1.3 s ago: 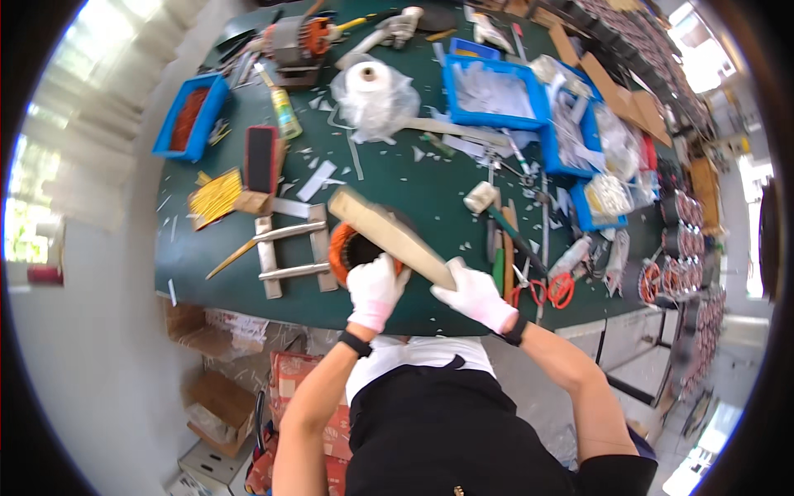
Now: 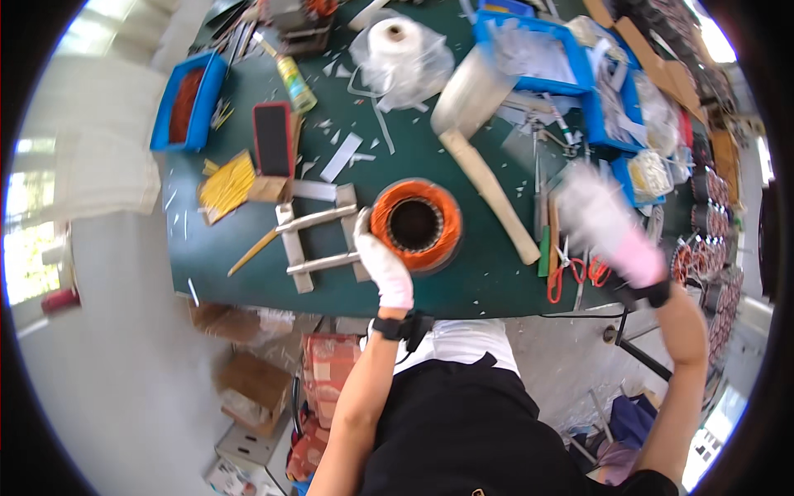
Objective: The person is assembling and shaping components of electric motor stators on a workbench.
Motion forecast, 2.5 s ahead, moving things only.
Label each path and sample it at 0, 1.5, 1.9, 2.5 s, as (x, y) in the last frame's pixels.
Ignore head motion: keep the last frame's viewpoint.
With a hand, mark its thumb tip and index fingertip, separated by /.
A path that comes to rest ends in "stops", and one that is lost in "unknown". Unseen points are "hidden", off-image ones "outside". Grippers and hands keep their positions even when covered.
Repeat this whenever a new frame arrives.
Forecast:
white mallet with green handle: (509, 130) (484, 162) (483, 171) (460, 259)
right hand: (552, 189)/(549, 201) (547, 229)/(542, 235) (538, 223)/(534, 238) (495, 305)/(497, 310)

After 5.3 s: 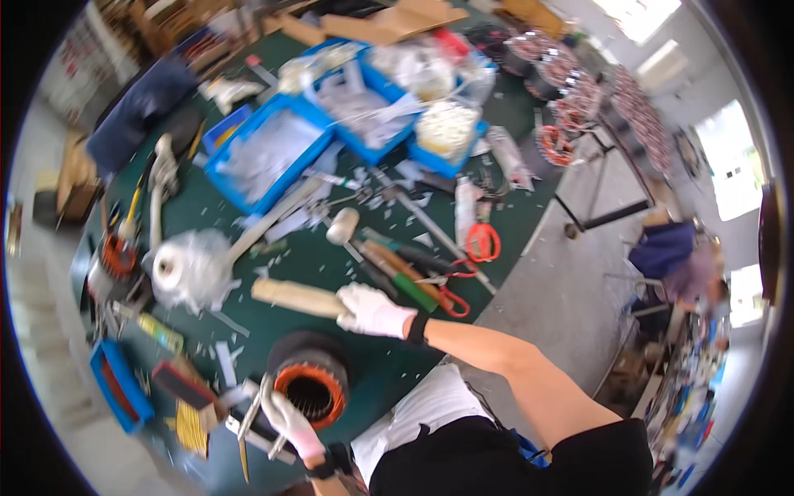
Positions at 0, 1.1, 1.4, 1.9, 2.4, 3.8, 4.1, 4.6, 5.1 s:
stator with copper windings: (309, 387) (300, 388) (299, 389) (301, 377) (312, 373) (323, 375) (313, 388) (308, 379) (303, 373)
flat wooden stick: (310, 300) (325, 361) (325, 362) (339, 305) (336, 329) (323, 333) (340, 278) stops
white mallet with green handle: (370, 238) (370, 238) (370, 238) (370, 238) (370, 238) (370, 238) (364, 240) (344, 289) (324, 367)
left hand: (270, 392)/(269, 379) (266, 393)/(257, 378) (261, 382)/(258, 369) (265, 387)/(255, 373) (273, 371)/(268, 356) (284, 385)/(279, 372) (267, 385)/(260, 377) (349, 373)/(331, 383) (348, 371)/(331, 380)
right hand: (345, 319)/(346, 301) (374, 369)/(364, 347) (378, 370)/(367, 348) (379, 351)/(373, 327) (391, 341)/(387, 322) (382, 327)/(365, 307) (374, 264)/(362, 238) (352, 281)/(330, 237) (341, 354)/(308, 327)

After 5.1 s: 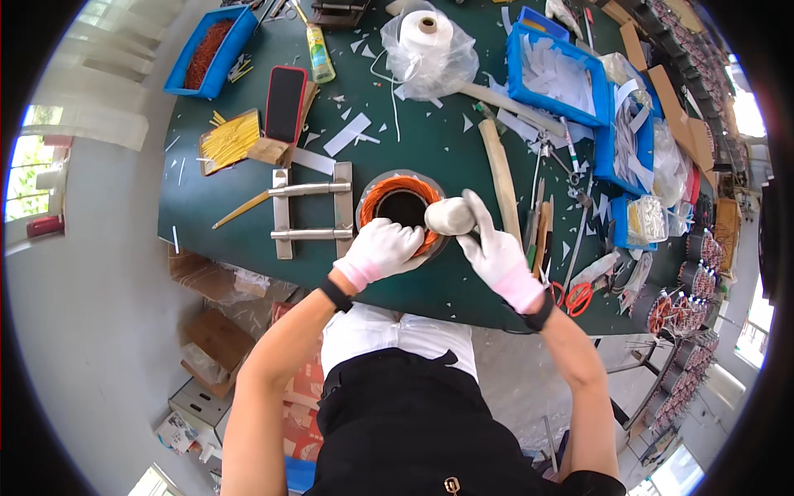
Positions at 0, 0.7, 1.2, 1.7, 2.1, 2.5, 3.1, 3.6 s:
stator with copper windings: (402, 213) (419, 220) (419, 220) (419, 220) (419, 220) (421, 222) (421, 218) (439, 225)
white mallet with green handle: (474, 236) (433, 186) (432, 249) (493, 220) (490, 205) stops
metal two-bar cradle: (311, 211) (310, 209) (301, 232) (241, 193) stops
bunch of white paper strips: hidden hidden hidden hidden hidden (631, 178) (602, 192) (459, 270)
left hand: (430, 253)/(412, 243) (346, 237)/(346, 223) (316, 257)/(313, 247) (243, 218)/(239, 202) (295, 226)/(289, 196) (393, 227)/(399, 205) (470, 240)/(469, 209) (484, 266)/(490, 243)
right hand: (468, 240)/(478, 196) (427, 197)/(411, 147) (427, 254)/(413, 215) (488, 214)/(484, 205) (594, 192)/(599, 191) (617, 176)/(615, 177) (605, 220)/(605, 214) (463, 304)/(455, 301)

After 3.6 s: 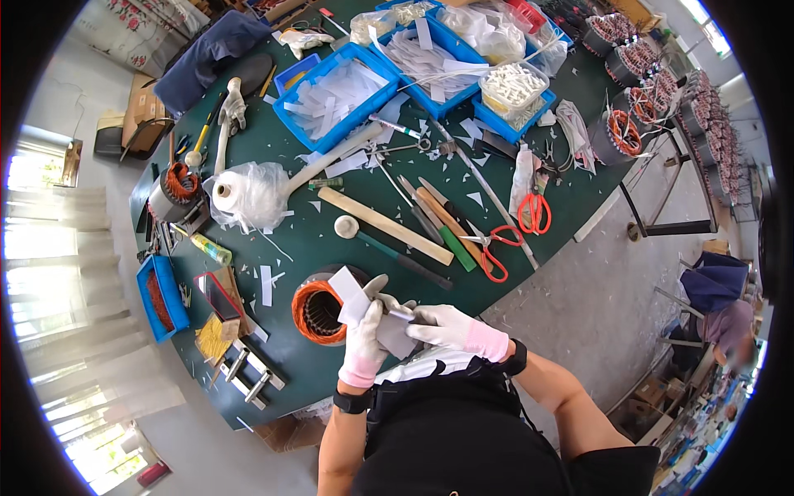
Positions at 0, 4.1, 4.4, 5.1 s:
bunch of white paper strips: (376, 316) hidden hidden (300, 459)
black-handled metal pick: (422, 219) (473, 375) (470, 362) (614, 331)
red patterned armchair: hidden (462, 404) (451, 409) (408, 403)
left hand: (380, 303)/(382, 277) (309, 462)/(301, 462) (297, 465)/(290, 464) (313, 425)/(311, 422)
right hand: (407, 333)/(406, 333) (460, 386)/(459, 386) (457, 360)/(459, 366) (629, 329)/(624, 330)

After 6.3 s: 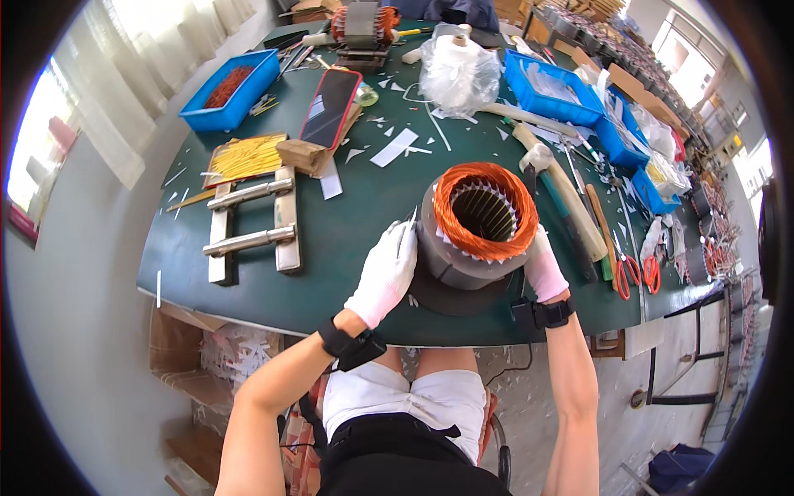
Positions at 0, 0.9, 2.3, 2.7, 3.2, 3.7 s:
stator with copper windings: (478, 226) (474, 239) (427, 245) (434, 244) (440, 242) (441, 245)
dark round turntable: (459, 273) (443, 276) stops
bunch of white paper strips: (411, 223) (348, 209) (339, 202) stops
black-handled metal pick: (530, 186) (521, 169) (347, 70) (340, 78) (326, 99) (319, 97)
white insulation paper strip: hidden hidden (478, 308) (487, 309) (499, 312) (503, 314)
left hand: (411, 245)/(414, 225) (402, 212)/(397, 218) (533, 301)/(531, 272) (540, 303)/(539, 287) (552, 308)/(552, 278) (555, 312)/(558, 282)
right hand: (518, 220)/(506, 215) (504, 196)/(492, 171) (356, 54)/(345, 85) (351, 68)/(356, 109) (330, 95)/(347, 126) (327, 97)/(351, 132)

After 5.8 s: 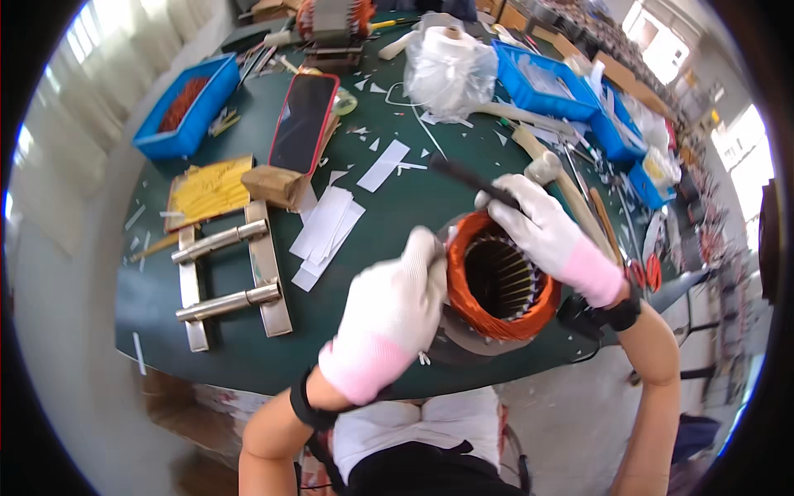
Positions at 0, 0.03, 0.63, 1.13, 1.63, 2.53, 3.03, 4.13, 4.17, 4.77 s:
stator with copper windings: (496, 280) (495, 281) (495, 281) (510, 282) (500, 281) (494, 265) (491, 279) (510, 300) (511, 302) (494, 303)
black-handled metal pick: (478, 182) (483, 176) (491, 160) hidden hidden hidden (541, 217) (570, 165) (571, 167) (592, 176)
white insulation paper strip: (442, 238) (444, 240) (484, 276) (527, 237) (520, 232) (481, 280) stops
white insulation paper strip: (383, 165) (383, 165) (383, 165) (383, 165) (383, 165) (383, 165) hidden (389, 355) (383, 356) hidden
left hand: (430, 263)/(429, 261) (436, 248)/(434, 248) (439, 222)/(428, 227) (473, 202)/(456, 205) (428, 232)/(432, 243) (521, 314)/(500, 318) (418, 184)/(413, 156) (401, 407)/(402, 397) (410, 412)/(409, 402) (486, 393)/(473, 392)
right hand: (503, 192)/(498, 187) (504, 192)/(497, 189) (494, 218)/(494, 212) (519, 227)/(527, 233) (505, 220)/(505, 227) (510, 209)/(495, 214) (534, 242)/(522, 236) (536, 198)/(517, 186) (538, 198)/(519, 186) (558, 203)/(537, 192)

